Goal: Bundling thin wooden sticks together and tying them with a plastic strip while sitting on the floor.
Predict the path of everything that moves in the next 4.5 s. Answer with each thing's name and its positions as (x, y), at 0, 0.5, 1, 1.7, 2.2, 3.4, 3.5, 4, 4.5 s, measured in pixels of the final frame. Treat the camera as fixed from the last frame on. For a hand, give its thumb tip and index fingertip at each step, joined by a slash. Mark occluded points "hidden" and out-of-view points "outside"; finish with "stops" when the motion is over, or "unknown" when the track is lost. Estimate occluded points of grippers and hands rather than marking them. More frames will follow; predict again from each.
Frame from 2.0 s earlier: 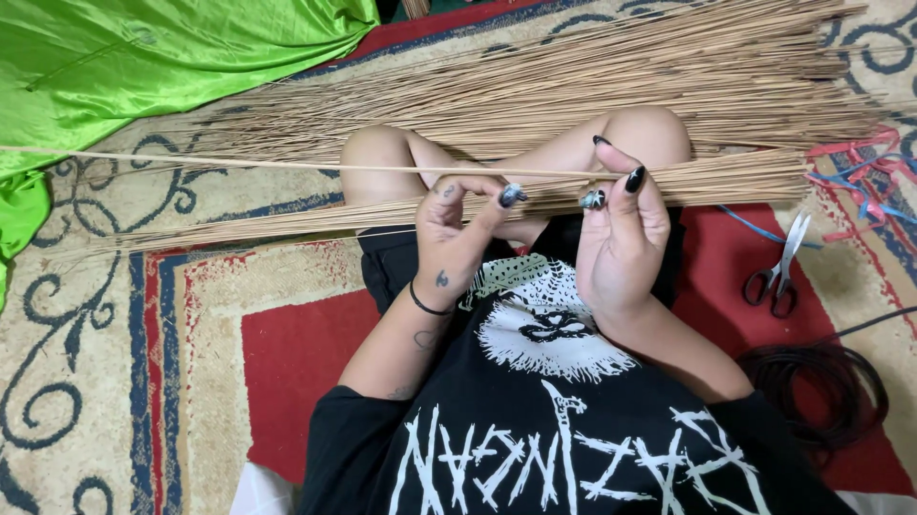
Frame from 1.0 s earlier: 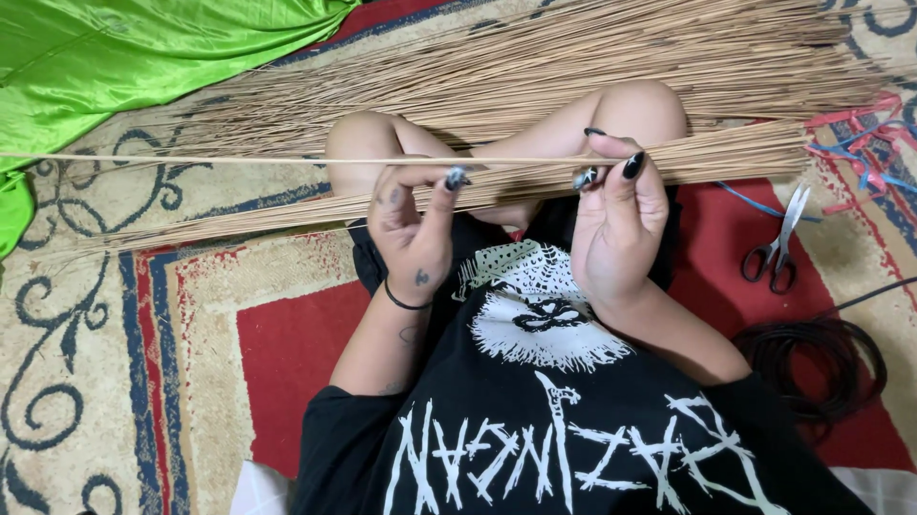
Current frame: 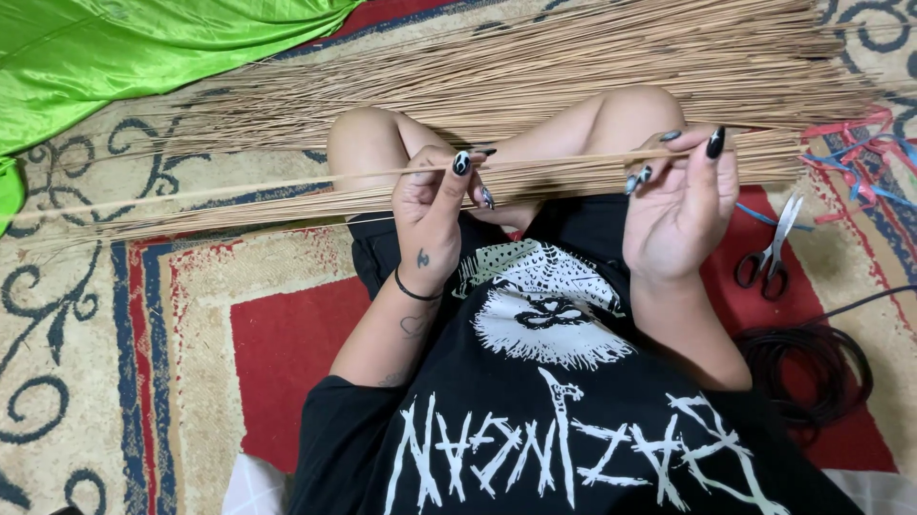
thin wooden stick: (365, 175) (397, 157) (444, 165) (490, 150) (529, 155) (543, 158) (540, 139) (512, 132) (549, 171)
left hand: (461, 162)/(479, 157) (446, 154)/(471, 141) (480, 165)/(500, 144) (444, 153)/(456, 128) (441, 158)/(464, 149) (446, 161)/(486, 159) (390, 149)/(423, 140) (223, 179)/(247, 162) (418, 173)/(410, 179)
right hand: (718, 144)/(676, 150) (717, 132)/(680, 139) (648, 147)/(617, 158) (676, 137)/(642, 144) (642, 138)/(623, 143) (651, 141)/(640, 144) (690, 125)/(678, 126) (701, 115)/(694, 118) (720, 146)/(704, 156)

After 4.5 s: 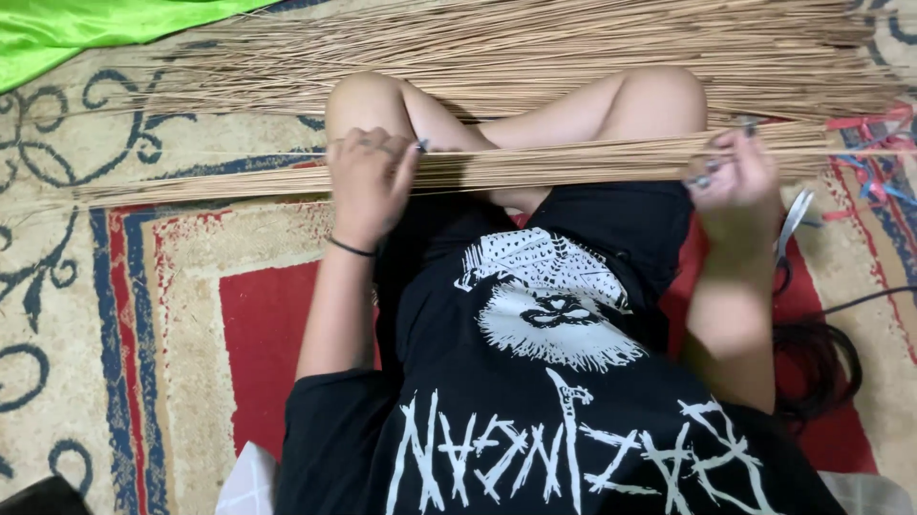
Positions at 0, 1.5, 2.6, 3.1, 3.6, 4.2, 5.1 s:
thin wooden stick: hidden hidden hidden (352, 142) (319, 123) (323, 121) (358, 138)
slim bundle of wooden sticks: (487, 169) (464, 206) (415, 186) (442, 179) stops
left hand: (420, 147)/(411, 153) (482, 210)/(478, 170) (500, 193)/(476, 145) (477, 98)/(495, 85) (368, 106)/(380, 101) (582, 143)/(590, 134) (546, 145)/(559, 139)
right hand: (739, 134)/(722, 145) (858, 123)/(848, 161) (630, 26)/(622, 21) (600, 86)/(601, 76) (796, 124)/(790, 148) (657, 156)/(634, 143) (655, 142)/(626, 155)

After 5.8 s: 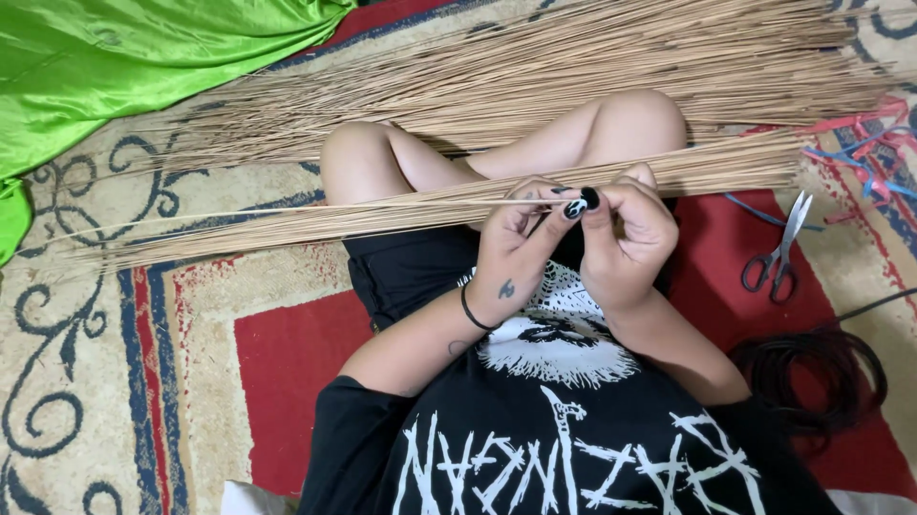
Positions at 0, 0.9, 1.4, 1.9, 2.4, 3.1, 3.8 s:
thin wooden stick: (315, 207) (258, 196) (279, 148) (391, 144) (476, 141) (346, 181) (312, 231)
left hand: (576, 207)/(585, 200) (524, 200)/(522, 242) (336, 201)/(344, 232) (212, 320)/(194, 333) (247, 275)/(231, 261) (459, 194)/(467, 181) (526, 207)/(536, 206)
right hand: (590, 190)/(574, 210) (555, 183)/(548, 220) (573, 148)/(570, 176) unknown

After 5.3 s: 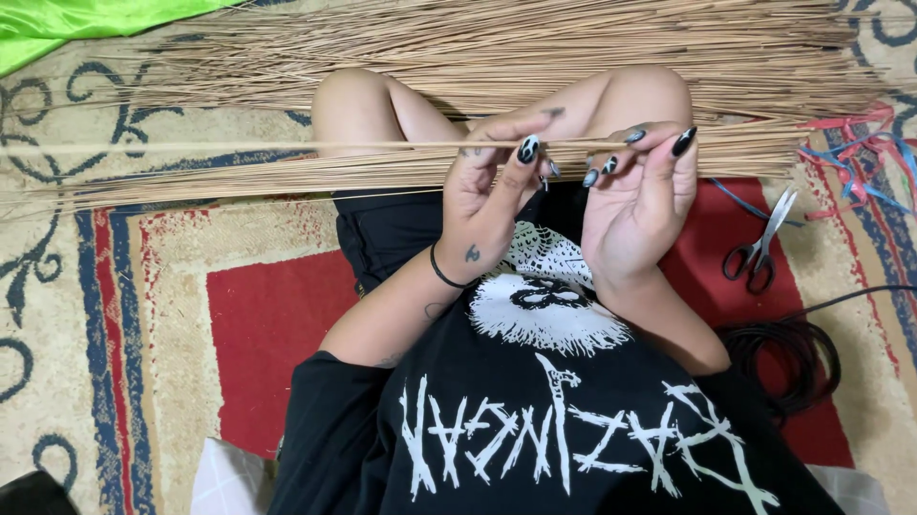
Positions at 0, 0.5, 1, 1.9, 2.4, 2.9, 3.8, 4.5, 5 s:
thin wooden stick: (330, 145) (298, 150) (314, 133) (245, 80) (219, 142) (213, 109) (240, 77) (265, 80) (288, 84)
left hand: (526, 142)/(544, 133) (523, 149)/(533, 154) (487, 132)/(508, 134) (426, 144)/(447, 104) (522, 172)/(531, 150) (484, 163)/(481, 155) (312, 205)/(295, 181) (343, 157)/(343, 166) (354, 181)/(318, 119)
right hand: (678, 146)/(638, 145) (630, 151)/(595, 161) (639, 144)/(605, 128) (587, 140)/(581, 184) (553, 150)/(551, 191) (555, 131)/(551, 173) (531, 119)/(527, 146) (515, 120)/(514, 146) (519, 118)/(517, 138)

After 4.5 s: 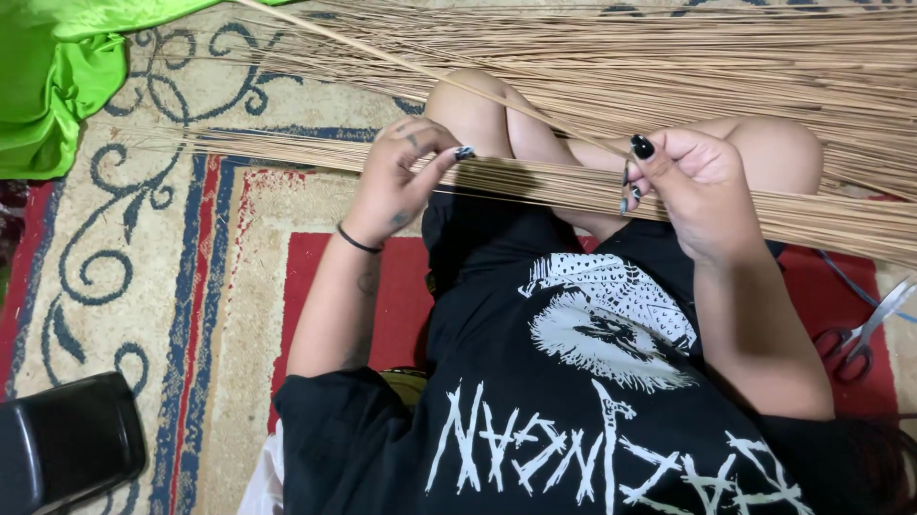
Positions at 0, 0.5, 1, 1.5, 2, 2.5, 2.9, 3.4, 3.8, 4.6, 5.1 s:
thin wooden stick: (408, 66) (427, 73) (413, 92) (448, 153) (454, 126) (453, 131) (495, 135) (527, 136) (559, 155) (578, 142) (566, 148)
left hand: (459, 151)/(456, 159) (463, 176)/(445, 111) (645, 162)/(642, 169) (651, 169)/(656, 180) (601, 146)/(623, 138) (607, 146)/(640, 142) (612, 154)/(635, 156) (618, 156)/(635, 152) (616, 156)/(634, 162) (601, 151)/(629, 134) (598, 150)/(621, 151)
right hand: (639, 148)/(630, 173) (645, 147)/(635, 166) (747, 163)/(686, 210) (792, 162)/(718, 213) (794, 156)/(721, 206) (785, 155)/(726, 197) (744, 167)/(686, 206) (758, 166)/(702, 206) (755, 168)/(697, 210) (782, 164)/(718, 204) (742, 165)/(695, 204)

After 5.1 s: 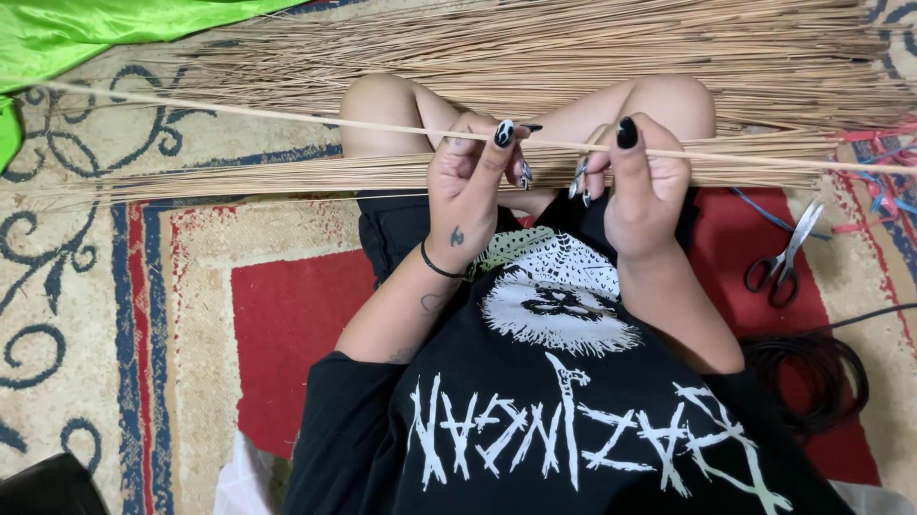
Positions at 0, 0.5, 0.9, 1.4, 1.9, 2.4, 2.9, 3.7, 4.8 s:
thin wooden stick: (466, 136) (465, 128) (470, 134) (481, 146) (522, 146) (542, 142) (571, 144) (670, 119) hidden
slim bundle of wooden sticks: (502, 167) (502, 167) (502, 167) (502, 167) (502, 167) (502, 167) (502, 167) (502, 167) (547, 221)
left hand: (492, 133)/(515, 129) (466, 123)/(490, 114) (507, 133)/(534, 127) (494, 140)/(515, 139) (513, 147)/(530, 147) (509, 150)/(542, 141) (524, 145)/(543, 140) (467, 132)/(506, 134) (188, 211)/(142, 225)
right hand: (629, 123)/(599, 168) (692, 109)/(655, 152) (662, 115)/(623, 166) (640, 118)/(614, 167) (634, 122)/(602, 163) (650, 116)/(627, 152) (637, 120)/(608, 153) (631, 94)/(610, 133) outside

